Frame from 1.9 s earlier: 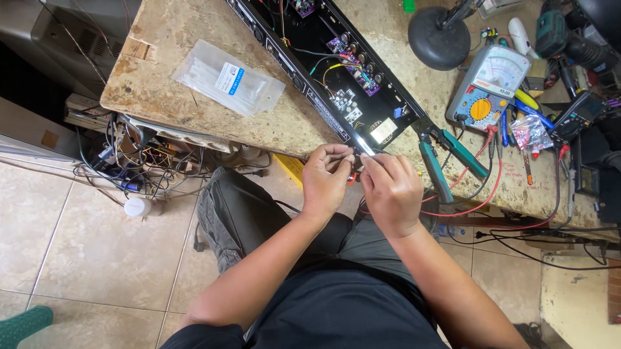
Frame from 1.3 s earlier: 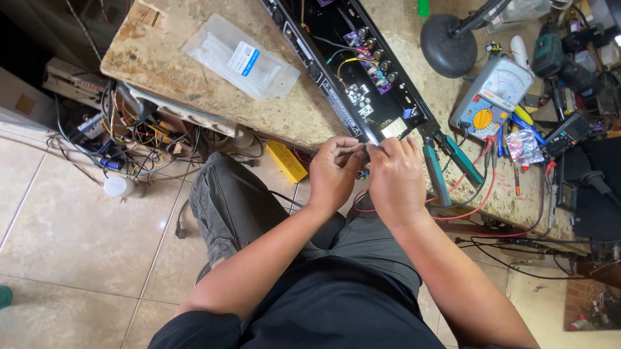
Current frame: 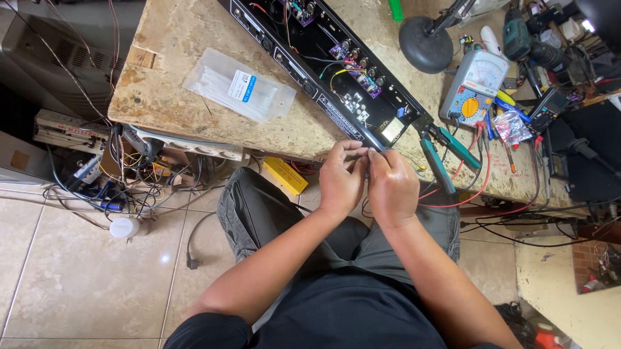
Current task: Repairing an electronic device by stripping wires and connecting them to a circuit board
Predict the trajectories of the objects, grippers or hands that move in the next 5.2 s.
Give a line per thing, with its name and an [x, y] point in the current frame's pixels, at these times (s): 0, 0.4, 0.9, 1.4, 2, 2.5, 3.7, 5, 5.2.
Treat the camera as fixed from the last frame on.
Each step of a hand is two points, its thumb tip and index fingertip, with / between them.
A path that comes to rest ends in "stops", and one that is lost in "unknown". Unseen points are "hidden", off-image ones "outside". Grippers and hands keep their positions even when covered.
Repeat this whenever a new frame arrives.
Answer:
black power cable: [368, 157] [368, 156] [368, 158] [355, 176] [358, 175] stops
left hand: [363, 157]/[361, 145] [361, 159]/[359, 146] [361, 160]/[359, 147] [353, 168]/[349, 168] [354, 182]/[354, 170] [356, 182]/[358, 172] [358, 184]/[361, 173] [351, 186]/[357, 180] [353, 186]/[360, 182]
right hand: [374, 156]/[372, 155] [373, 158]/[372, 157] [376, 162]/[374, 160] [369, 181]/[370, 178] [367, 185]/[365, 184] [370, 186]/[367, 183] [369, 187]/[367, 183] [370, 184]/[367, 173] [366, 184]/[361, 176]

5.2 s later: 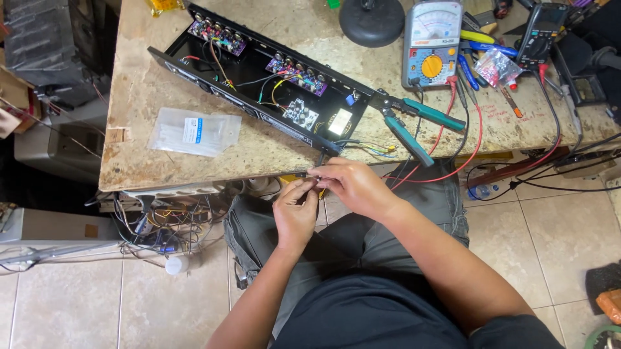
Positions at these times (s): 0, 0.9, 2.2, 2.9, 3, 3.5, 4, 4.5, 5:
green-handled wire stripper: [411, 119] [411, 119] [411, 119] [411, 119] [408, 119] [418, 83] [309, 32] stops
black power cable: [315, 174] [319, 168] [317, 169] [319, 165] [318, 166] [319, 162] stops
white zip tie: [315, 179] [317, 178] [318, 172] [319, 174] [318, 175] [318, 167] hidden hidden hidden
left hand: [314, 186]/[317, 181] [320, 182]/[317, 178] [316, 175]/[315, 173] [319, 177]/[316, 175] [315, 177]/[313, 175] [314, 167]/[313, 163] [319, 156]/[319, 151] [322, 157]/[321, 154] [320, 158]/[314, 152]
right hand: [318, 182]/[311, 175] [319, 180]/[317, 176] [324, 174]/[320, 169] [360, 167]/[361, 163] [398, 155]/[407, 142] [426, 113]/[434, 109] [309, 50]/[321, 47] [330, 151]/[329, 147] [338, 158]/[337, 153]

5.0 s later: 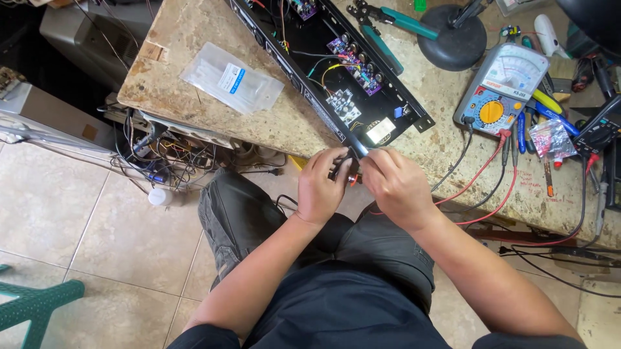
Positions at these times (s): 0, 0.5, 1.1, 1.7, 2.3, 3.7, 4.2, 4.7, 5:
right hand: [365, 166]/[366, 161] [365, 159]/[368, 156] [362, 162]/[367, 157] [360, 159]/[362, 150] [344, 139]/[351, 143] [353, 143]/[357, 146] [355, 159]/[357, 156] [361, 166]/[359, 163] [365, 167]/[364, 164]

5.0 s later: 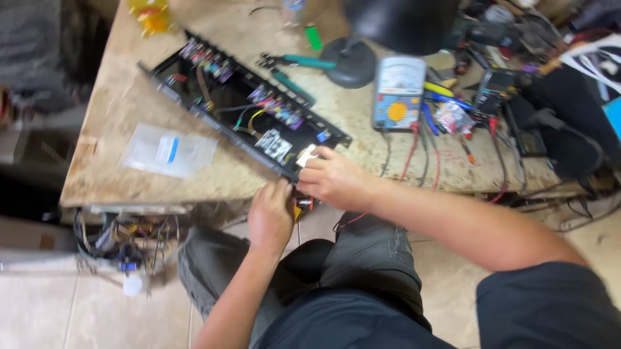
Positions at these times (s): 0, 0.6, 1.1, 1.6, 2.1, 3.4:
blue-handled flush cutters: [437, 105] [434, 108] [469, 90] [302, 231] [288, 219] [350, 226]
black power cable: [294, 186] [287, 189] [294, 185] [282, 200] stops
white zip tie: hidden [295, 188] [297, 184] [287, 178] [287, 177] hidden
left hand: [294, 195]/[286, 182] [292, 189]/[289, 182] [296, 183]/[291, 178] [286, 173]/[285, 172] [286, 173]/[283, 173] [267, 178]/[263, 187]
right hand: [303, 190]/[303, 188] [441, 104]/[445, 99] [491, 95]/[490, 94] [309, 217]/[286, 229] [291, 209]/[271, 210] [340, 251]/[341, 229]

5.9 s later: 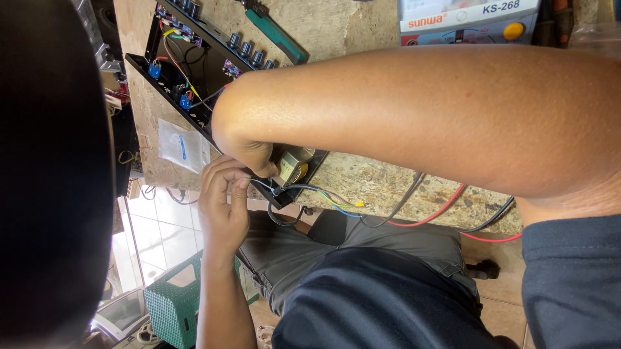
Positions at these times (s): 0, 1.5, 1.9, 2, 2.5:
left hand: [244, 175]/[246, 179] [241, 175]/[245, 180] [239, 174]/[243, 179] [228, 176]/[237, 178] [221, 227]/[192, 220]

